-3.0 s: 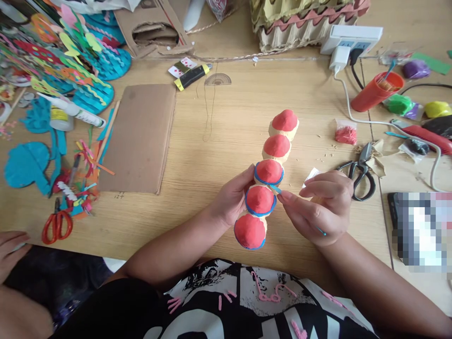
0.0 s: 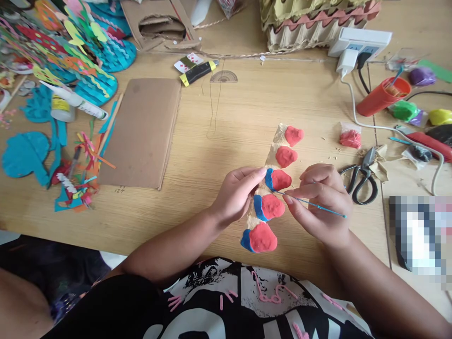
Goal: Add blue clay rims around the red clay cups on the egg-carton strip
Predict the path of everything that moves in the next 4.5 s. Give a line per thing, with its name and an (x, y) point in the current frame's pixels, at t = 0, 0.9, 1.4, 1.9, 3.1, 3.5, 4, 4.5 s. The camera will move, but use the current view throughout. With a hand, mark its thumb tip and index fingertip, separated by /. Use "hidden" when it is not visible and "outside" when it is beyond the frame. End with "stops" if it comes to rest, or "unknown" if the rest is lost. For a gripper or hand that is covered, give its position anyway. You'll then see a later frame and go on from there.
left hand: (268, 166)/(268, 183) (268, 169)/(260, 190) (269, 170)/(260, 192) (267, 169)/(264, 188) (262, 160)/(265, 183) (264, 161)/(269, 184) (258, 160)/(265, 186) (261, 159)/(264, 187)

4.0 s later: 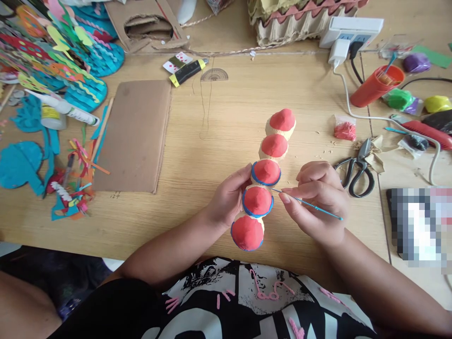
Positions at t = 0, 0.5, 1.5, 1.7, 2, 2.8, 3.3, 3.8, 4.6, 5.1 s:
left hand: (249, 158)/(259, 184) (251, 157)/(257, 185) (256, 159)/(252, 183) (254, 158)/(251, 182) (255, 159)/(251, 182) (258, 155)/(250, 183) (257, 154)/(253, 184) (259, 156)/(253, 184) (259, 163)/(249, 183) (255, 165)/(251, 183)

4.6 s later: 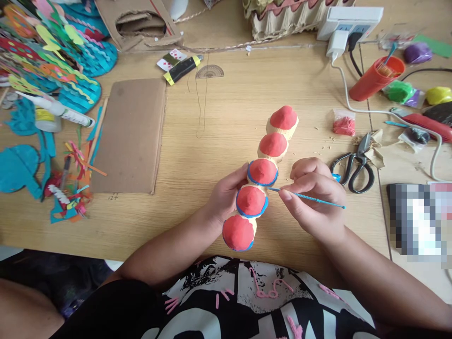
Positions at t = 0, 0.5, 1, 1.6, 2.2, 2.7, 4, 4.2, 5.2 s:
thin blue sculpting tool: (307, 198) (304, 201) (302, 203) (301, 201) (302, 198) (302, 199) (304, 209) stops

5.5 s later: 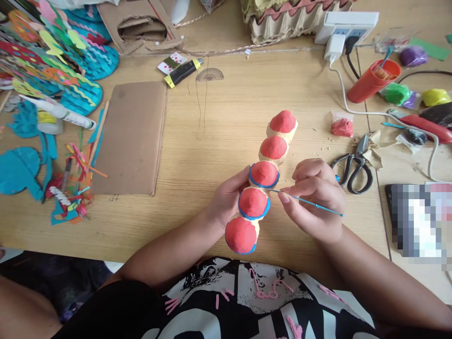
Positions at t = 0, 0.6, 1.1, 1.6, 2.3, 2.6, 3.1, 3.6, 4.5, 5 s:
thin blue sculpting tool: (304, 201) (304, 197) (302, 200) (302, 202) (305, 201) (305, 199) (305, 197) (306, 199) (305, 199) (304, 188)

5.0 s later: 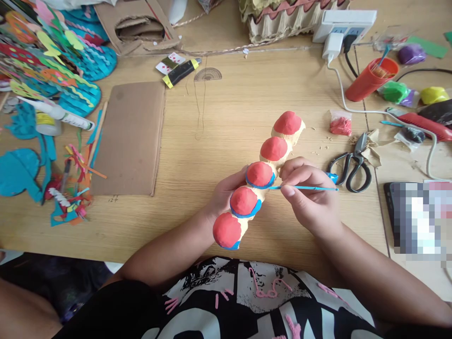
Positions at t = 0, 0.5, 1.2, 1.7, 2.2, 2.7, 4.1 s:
thin blue sculpting tool: (302, 187) (295, 180) (294, 180) (296, 180) (295, 178) (295, 177) (298, 174)
left hand: (257, 168)/(247, 185) (249, 156)/(254, 182) (252, 165)/(253, 185) (255, 163)/(266, 180) (256, 165)/(271, 178) (257, 164)/(270, 183) (257, 167)/(265, 187)
right hand: (280, 187)/(284, 190) (282, 180)/(286, 184) (284, 179)/(287, 185) (283, 178)/(286, 184) (287, 175)/(288, 183) (290, 172)/(289, 181) (291, 170)/(292, 178)

